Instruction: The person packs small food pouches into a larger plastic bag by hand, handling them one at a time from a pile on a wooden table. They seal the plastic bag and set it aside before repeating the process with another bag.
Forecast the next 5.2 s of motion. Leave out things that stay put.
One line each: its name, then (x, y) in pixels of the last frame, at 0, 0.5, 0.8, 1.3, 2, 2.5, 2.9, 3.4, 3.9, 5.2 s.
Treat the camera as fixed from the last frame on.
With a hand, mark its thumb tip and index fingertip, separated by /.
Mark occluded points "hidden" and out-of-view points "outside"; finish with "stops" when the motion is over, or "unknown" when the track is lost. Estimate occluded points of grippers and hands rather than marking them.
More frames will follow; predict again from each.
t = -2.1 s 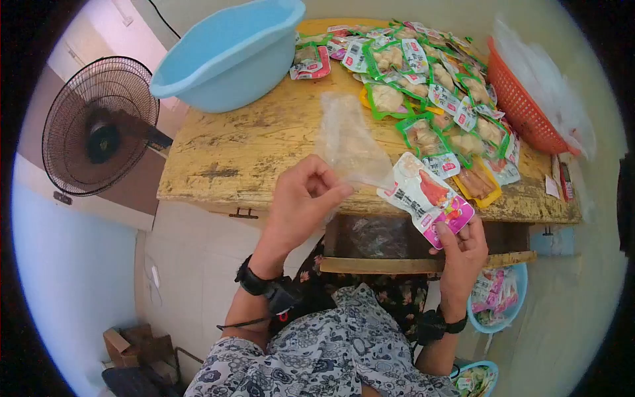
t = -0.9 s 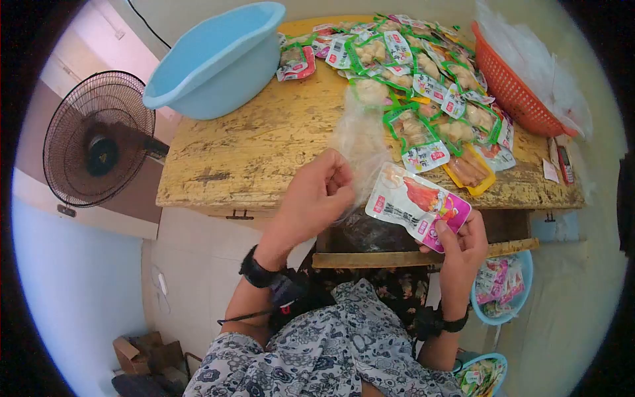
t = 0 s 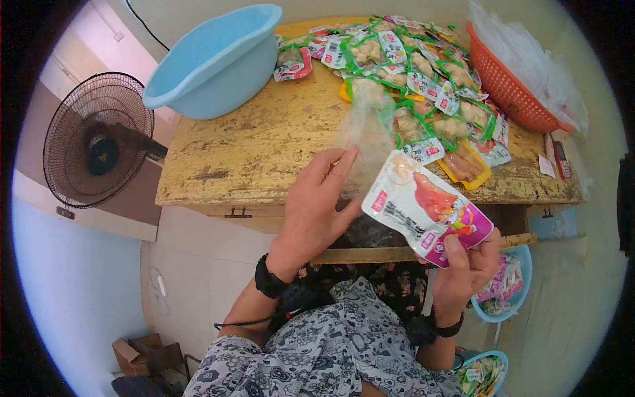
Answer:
clear plastic zip bag: (365, 144) (369, 139) (368, 130) (346, 140) (336, 147) (340, 137) (343, 135) (341, 135) (340, 134) (329, 134)
pink and white snack pouch: (427, 209) (371, 218) (395, 200) (399, 182) (350, 142) (340, 132) (344, 132) (343, 132) (343, 132) (331, 133)
pink and white snack pouch: (500, 127) (500, 127) (500, 127) (500, 127) (500, 127) (500, 127) (500, 127) (500, 127) (499, 124) (418, 159)
yellow-edged sausage pouch: (463, 165) (463, 165) (463, 165) (463, 165) (463, 165) (463, 165) (475, 166) (455, 174) stops
left hand: (359, 197)/(355, 146) (354, 203)/(350, 135) (343, 201)/(345, 135) (360, 209)/(379, 159) (350, 221)/(357, 177) (328, 192)/(335, 159) (328, 188)/(337, 162) (327, 189)/(338, 165) (329, 188)/(336, 164) (331, 182)/(329, 165)
right hand: (453, 238)/(467, 219) (394, 266)/(392, 246) (432, 217)/(435, 205) (413, 189)/(418, 179) (372, 173)/(385, 155) (415, 168)/(409, 158) (514, 177)/(516, 164) (485, 177)/(495, 152) (499, 140)/(503, 112) (451, 151)/(457, 115)

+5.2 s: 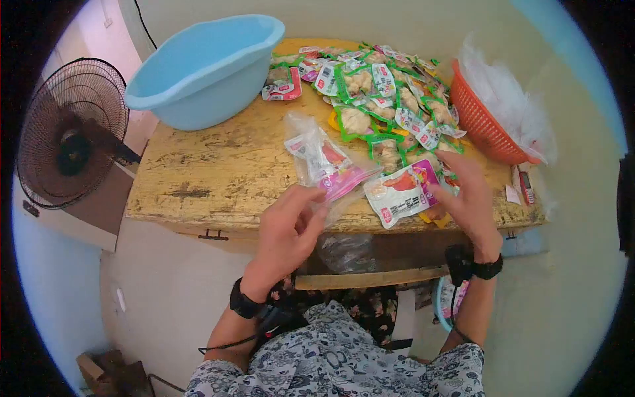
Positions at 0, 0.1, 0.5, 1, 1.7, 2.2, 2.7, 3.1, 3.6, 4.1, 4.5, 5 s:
clear plastic zip bag: (325, 164) (325, 164) (324, 166) (324, 166) (333, 188) (320, 208) (324, 189) (325, 186) (334, 188) (348, 196) (336, 191) (326, 193)
pink and white snack pouch: (327, 163) (326, 163) (324, 165) (325, 166) (318, 169) (318, 180) (320, 163) (320, 161) (321, 163) (295, 154) (286, 154) (275, 156)
pink and white snack pouch: (403, 192) (404, 192) (403, 192) (417, 211) (345, 199) (313, 232) (319, 210) (318, 207) (320, 205) (325, 212) (325, 208) (319, 213)
left hand: (324, 212)/(323, 195) (323, 212)/(323, 196) (323, 213)/(322, 195) (326, 209)/(323, 201) (373, 249)/(381, 234) (308, 203)/(298, 186) (291, 193)/(284, 162) (295, 191)/(273, 139) (291, 185)/(274, 137) (367, 167)/(373, 141) (360, 159)/(361, 136) (352, 166)/(346, 156)
right hand: (435, 186)/(443, 154) (427, 203)/(427, 154) (422, 196)/(427, 163) (437, 222)/(453, 217) (372, 219)/(376, 203) (329, 227)/(328, 216) (348, 191)/(350, 180) (348, 187)/(350, 171) (391, 199)/(393, 188) (366, 231)/(404, 190) (367, 229)/(400, 185) (368, 227)/(400, 184)

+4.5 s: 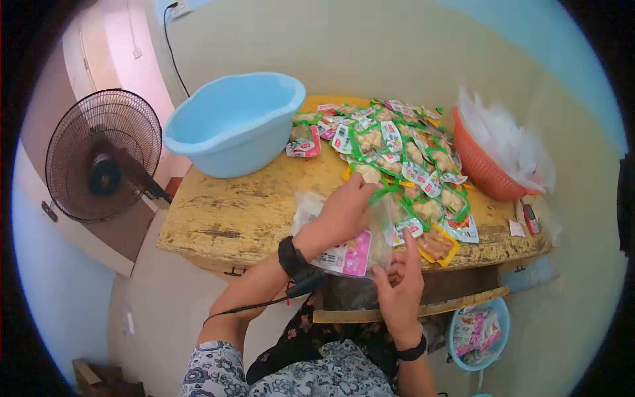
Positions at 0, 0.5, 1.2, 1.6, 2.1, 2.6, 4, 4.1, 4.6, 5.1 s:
clear plastic zip bag: (352, 238) (344, 240) (282, 202) (340, 233) (349, 235) (342, 234) stops
pink and white snack pouch: (311, 206) (302, 207) (255, 189) (327, 211) (326, 204) (329, 209) stops
pink and white snack pouch: (342, 253) (337, 257) (255, 230) (316, 242) (324, 249) (314, 242) stops
pink and white snack pouch: hidden hidden hidden hidden hidden hidden (349, 96) (362, 97) (437, 135) (449, 265)
yellow-edged sausage pouch: hidden hidden hidden hidden hidden hidden hidden (366, 95) (455, 182) (455, 182)
left hand: (373, 211)/(374, 191) (366, 217)/(361, 208) (292, 131)/(296, 138) (323, 179)/(317, 157) (338, 247)/(344, 215) (331, 133)/(329, 128) (350, 110)/(341, 103) (363, 107)/(353, 103) (434, 116)/(433, 126) (431, 253)/(434, 233)
right hand: (378, 270)/(406, 232) (379, 267)/(404, 230) (320, 235)/(348, 171) (405, 268)/(413, 247) (411, 251)/(416, 237) (405, 259)/(409, 241) (401, 257)/(404, 246) (401, 257)/(405, 246) (410, 261)/(417, 247) (428, 286)/(448, 271)

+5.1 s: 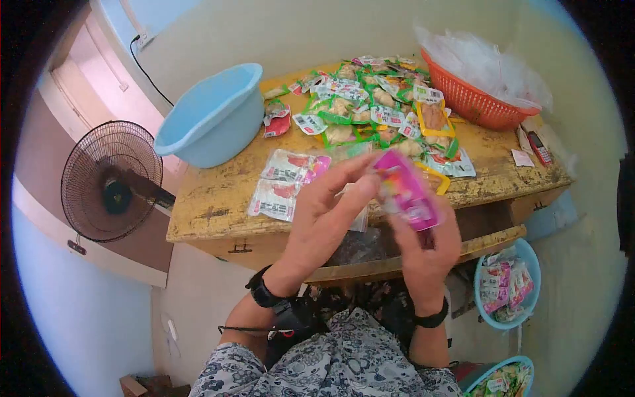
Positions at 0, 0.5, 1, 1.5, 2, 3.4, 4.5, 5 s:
clear plastic zip bag: (313, 184) (313, 184) (313, 184) (313, 184) (313, 184) (311, 181) (294, 180) (289, 181)
pink and white snack pouch: (296, 167) (296, 167) (296, 167) (296, 167) (296, 167) (296, 167) (296, 167) (283, 164)
pink and white snack pouch: (279, 199) (279, 199) (279, 199) (279, 199) (279, 199) (279, 199) (279, 199) (254, 199)
pink and white snack pouch: (405, 191) (374, 225) (355, 247) (355, 256) (362, 252) (407, 209) (362, 195) (289, 196)
left hand: (365, 176)/(377, 157) (354, 245)/(345, 217) (345, 260)/(343, 243) (340, 258)/(336, 250) (347, 252)/(348, 246) (349, 207)/(340, 205) (335, 202)/(329, 201) (335, 202)/(326, 199)
right hand: (389, 221)/(410, 199) (392, 242)/(401, 222) (359, 260)/(370, 237) (350, 260)/(357, 251) (360, 255)/(365, 245) (426, 216)/(424, 207) (372, 195)/(369, 189) (329, 196)/(322, 194)

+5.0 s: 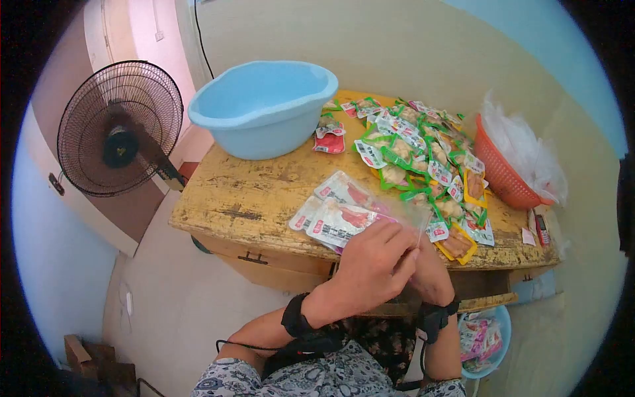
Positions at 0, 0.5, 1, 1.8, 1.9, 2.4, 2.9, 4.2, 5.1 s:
clear plastic zip bag: (359, 213) (362, 224) (357, 224) (362, 227) stops
pink and white snack pouch: (347, 191) (350, 194) (351, 196) (360, 200) stops
pink and white snack pouch: hidden hidden hidden hidden hidden hidden (381, 106) (431, 268) (418, 279)
left hand: (417, 252)/(412, 247) (316, 226)/(305, 199) (311, 223)/(300, 192) (374, 175)/(378, 150) (383, 170)/(385, 149) (378, 114)/(373, 117) (384, 105)/(379, 105) (429, 279)/(419, 258) (431, 295)/(428, 271)
right hand: (393, 239)/(384, 234) (391, 241)/(398, 224) (371, 240)/(379, 227) (456, 266)/(459, 258) (459, 267)/(459, 262) (451, 267)/(452, 261) (453, 267)/(454, 261) (435, 287)/(434, 268) (431, 299)/(432, 293)

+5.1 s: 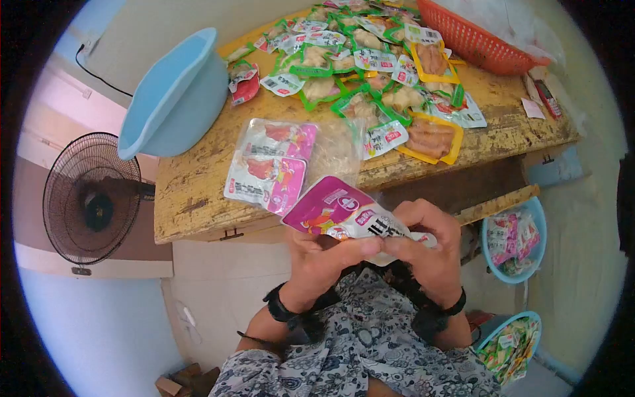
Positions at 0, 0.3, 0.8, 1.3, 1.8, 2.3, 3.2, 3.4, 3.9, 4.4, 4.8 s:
clear plastic zip bag: (296, 164) (296, 164) (296, 164) (296, 164) (296, 164) (296, 164) (283, 159) (278, 160) (269, 159) (273, 155) (301, 156)
pink and white snack pouch: (278, 138) (278, 138) (278, 138) (278, 138) (278, 138) (278, 138) (278, 138) (278, 138) (254, 138) hidden hidden
pink and white snack pouch: (265, 180) (265, 180) (265, 180) (265, 180) (265, 180) (265, 180) (265, 180) (265, 180) (242, 184) (253, 183) (284, 181)
pink and white snack pouch: (352, 220) (362, 201) (362, 208) (382, 196) (380, 237) (407, 224) (396, 178) (387, 175) (317, 155) (282, 137) (261, 142)
left hand: (373, 241)/(362, 206) (379, 221)/(369, 196) (380, 219)/(368, 200) (401, 227)/(393, 207) (372, 272)/(374, 240) (335, 224)/(311, 195) (321, 183)/(315, 179) (316, 185)/(309, 177) (325, 191)/(317, 168) (336, 193)/(332, 173) (250, 176)/(210, 146)
right hand: (382, 242)/(386, 231) (387, 227)/(392, 222) (392, 218)/(395, 220) (412, 210)/(406, 214) (438, 222)/(427, 195) (446, 205)/(444, 201) (445, 173)/(437, 170) (430, 169)/(423, 165) (362, 149)/(352, 143) (318, 143)/(326, 114) (301, 165)/(309, 118)

